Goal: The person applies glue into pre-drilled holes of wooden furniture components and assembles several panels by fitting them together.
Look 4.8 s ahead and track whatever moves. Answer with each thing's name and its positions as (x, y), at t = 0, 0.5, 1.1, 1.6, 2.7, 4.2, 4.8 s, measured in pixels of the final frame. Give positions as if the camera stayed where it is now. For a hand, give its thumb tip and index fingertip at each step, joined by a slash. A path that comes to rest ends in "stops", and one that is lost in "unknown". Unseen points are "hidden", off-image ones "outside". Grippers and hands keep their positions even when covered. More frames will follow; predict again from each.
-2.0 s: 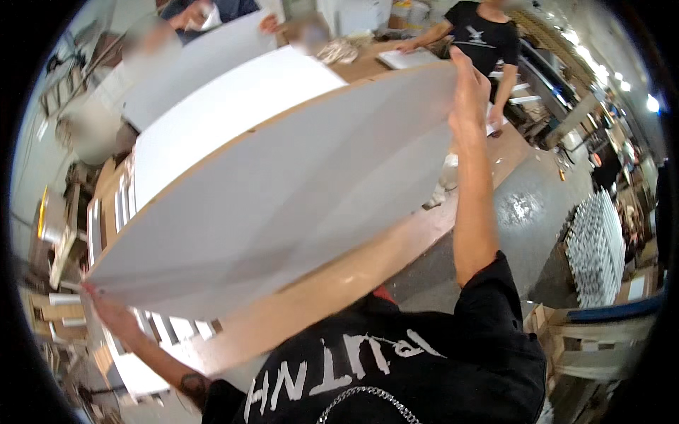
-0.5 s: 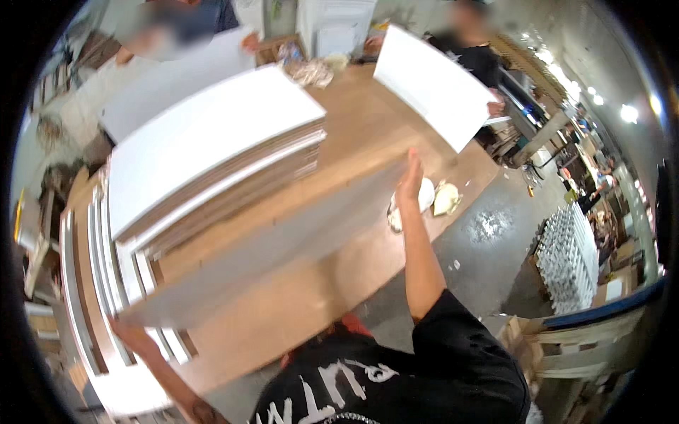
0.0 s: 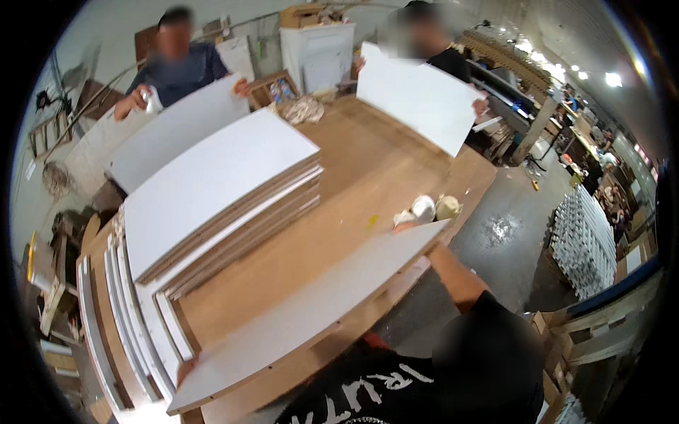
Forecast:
large white wooden panel with drilled edge: (313, 313) (268, 268) (307, 333) (296, 336) (288, 311) (321, 271) (272, 323)
pale yellow glue piping bag: (448, 208) (448, 208) (448, 208) (448, 208) (448, 208) (428, 221) (444, 207)
left hand: (202, 358)/(205, 364) (124, 350)/(124, 335) (158, 413)/(146, 399) (174, 410)/(171, 388) (157, 385)/(149, 376) (233, 230)/(220, 231) (134, 351)/(134, 346)
right hand: (394, 241)/(396, 240) (390, 184)/(386, 174) (454, 182)/(435, 171) (425, 229)/(420, 215) (410, 219)/(409, 215) (437, 208)/(441, 207) (453, 195)/(455, 195)

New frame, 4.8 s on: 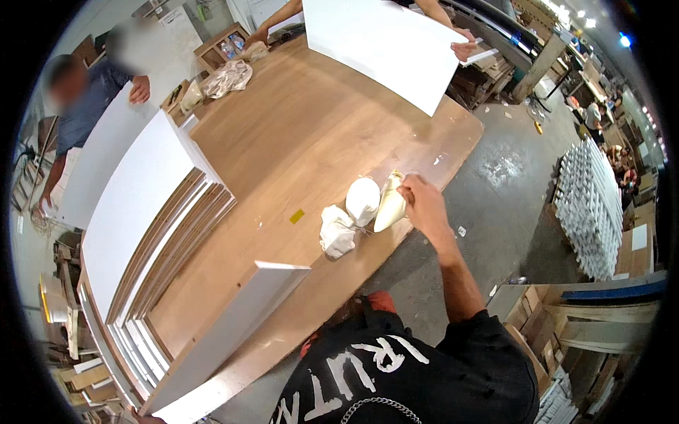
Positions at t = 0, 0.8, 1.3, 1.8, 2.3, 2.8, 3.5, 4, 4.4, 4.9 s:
large white wooden panel with drilled edge: (223, 334) (201, 365) (158, 413) (160, 410) (156, 411) (155, 417) outside (154, 419) stops
pale yellow glue piping bag: (390, 204) outside (119, 403) (120, 407) (125, 410) stops
left hand: (124, 388)/(125, 380) (143, 405)/(148, 398) (149, 415)/(150, 409) (165, 414)/(159, 407) (162, 416)/(158, 409) (159, 418)/(154, 408) (149, 420)/(144, 421) (150, 413)/(157, 409) stops
right hand: (402, 188)/(407, 186) outside (123, 390)/(115, 360) (122, 405)/(113, 371) (125, 410)/(109, 379) (123, 407)/(109, 377) (122, 410)/(113, 376) (126, 411)/(114, 381) (125, 411)/(110, 383) (123, 409)/(106, 385)

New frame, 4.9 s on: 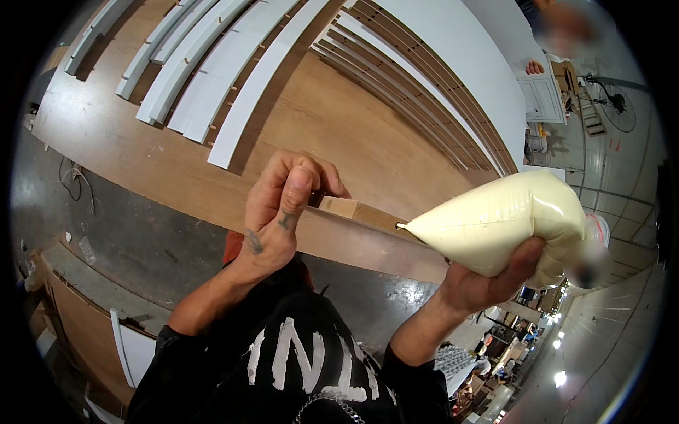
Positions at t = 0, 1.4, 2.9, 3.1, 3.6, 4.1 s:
large white wooden panel with drilled edge: (403, 244) (458, 260) (462, 256) (477, 264) (444, 245) (446, 249)
pale yellow glue piping bag: (504, 225) (515, 253) (512, 252) (538, 260) (530, 247) (528, 248)
left hand: (300, 177)/(318, 183) (337, 179)/(358, 125) (335, 180)/(356, 124) (332, 174)/(350, 115) (322, 139)/(325, 83) (311, 140)/(311, 78)
right hand: (534, 248)/(559, 207) (535, 275)/(548, 237) (525, 270)/(550, 244) (554, 278)/(558, 255) (550, 263)/(550, 236) (550, 261)/(556, 239)

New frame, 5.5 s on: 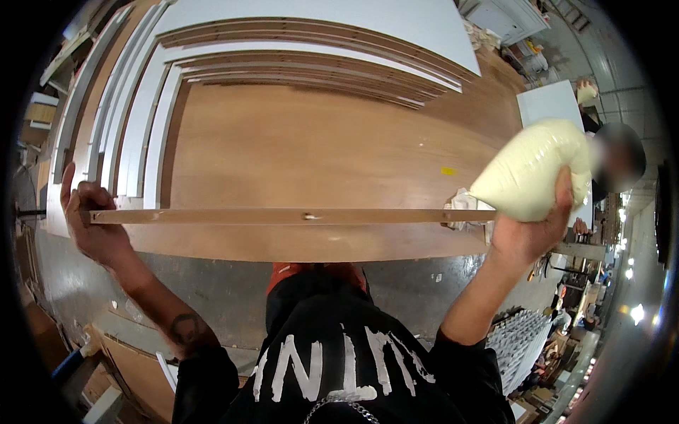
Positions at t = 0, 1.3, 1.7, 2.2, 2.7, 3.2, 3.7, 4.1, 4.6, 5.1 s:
large white wooden panel with drilled edge: (310, 216) (437, 223) (436, 220) (437, 221) (449, 217) (447, 216) (450, 218) (449, 212) (442, 215) (440, 215)
pale yellow glue piping bag: (534, 172) (522, 179) (520, 177) (567, 196) (556, 192) (557, 193) (558, 193) (576, 205) stops
left hand: (74, 194)/(76, 166) (416, 234)/(427, 195) (412, 233)/(423, 188) (407, 229)/(412, 179) (406, 228)/(406, 175) (405, 227)/(399, 175) (405, 227)/(408, 173) (382, 223)/(366, 167) (390, 221)/(355, 163) (386, 221)/(352, 162)
right hand: (565, 179)/(556, 150) (545, 184)/(552, 140) (539, 184)/(551, 140) (590, 206)/(585, 172) (566, 198)/(577, 170) (567, 197)/(577, 170) (569, 197)/(579, 173) (592, 209)/(594, 191) (585, 205)/(590, 188) (583, 207)/(590, 189)

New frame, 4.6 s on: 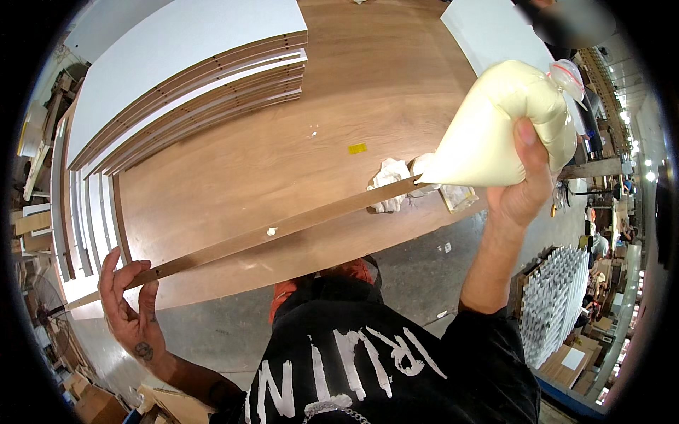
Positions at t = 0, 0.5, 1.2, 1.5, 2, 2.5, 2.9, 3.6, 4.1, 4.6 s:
large white wooden panel with drilled edge: (265, 234) (265, 233) (265, 233) (279, 228) (254, 226) (253, 228) (262, 224) (268, 230) (257, 219) (191, 259)
pale yellow glue piping bag: (499, 127) (500, 129) (499, 130) (591, 171) (465, 195) (460, 183) (456, 192) stops
white glue piping bag: (423, 165) (423, 165) (423, 165) (423, 165) (423, 165) (423, 165) (423, 165) (414, 166) (426, 144) (556, 241)
left hand: (153, 278)/(114, 249) (152, 278)/(114, 248) (150, 277)/(113, 248) (144, 276)/(112, 245) (131, 273)/(100, 244) (128, 274)/(99, 247) (130, 276)/(101, 250) (146, 278)/(115, 251) (145, 276)/(117, 247) (104, 295)/(94, 283)
right hand: (525, 121)/(533, 85) (519, 127)/(533, 88) (517, 131)/(532, 89) (612, 180)/(589, 122) (484, 201)/(477, 186) (473, 189)/(471, 185) (447, 215)/(450, 211) (417, 160)/(423, 173) (450, 151)/(437, 139) (575, 274)/(568, 178)

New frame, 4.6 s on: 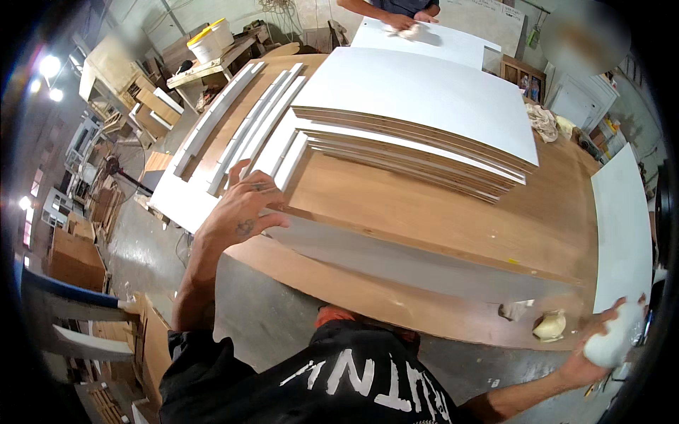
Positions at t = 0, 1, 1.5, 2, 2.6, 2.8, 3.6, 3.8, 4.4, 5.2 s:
large white wooden panel with drilled edge: (414, 265) (257, 228) (248, 225) (248, 227) (256, 223) (262, 226) (280, 225) (286, 227) (313, 235) (359, 252)
white glue piping bag: (615, 335) (260, 172) (249, 175) (249, 176) (255, 177) (264, 181) (314, 200) (311, 200) (345, 211) (415, 236)
left hand: (287, 228)/(280, 210) (246, 223)/(256, 211) (242, 220)/(253, 210) (242, 222)/(253, 210) (246, 223)/(255, 211) (248, 225)/(257, 213) (244, 224)/(252, 212) (243, 223)/(251, 213) (239, 222)/(246, 210) (232, 220)/(241, 209)
right hand: (618, 358)/(629, 304) (244, 191)/(290, 143) (237, 191)/(270, 146) (239, 191)/(269, 151) (246, 190)/(274, 153) (256, 196)/(288, 160) (303, 216)/(355, 172) (297, 209)/(357, 173) (332, 222)/(399, 188) (404, 244)/(472, 220)

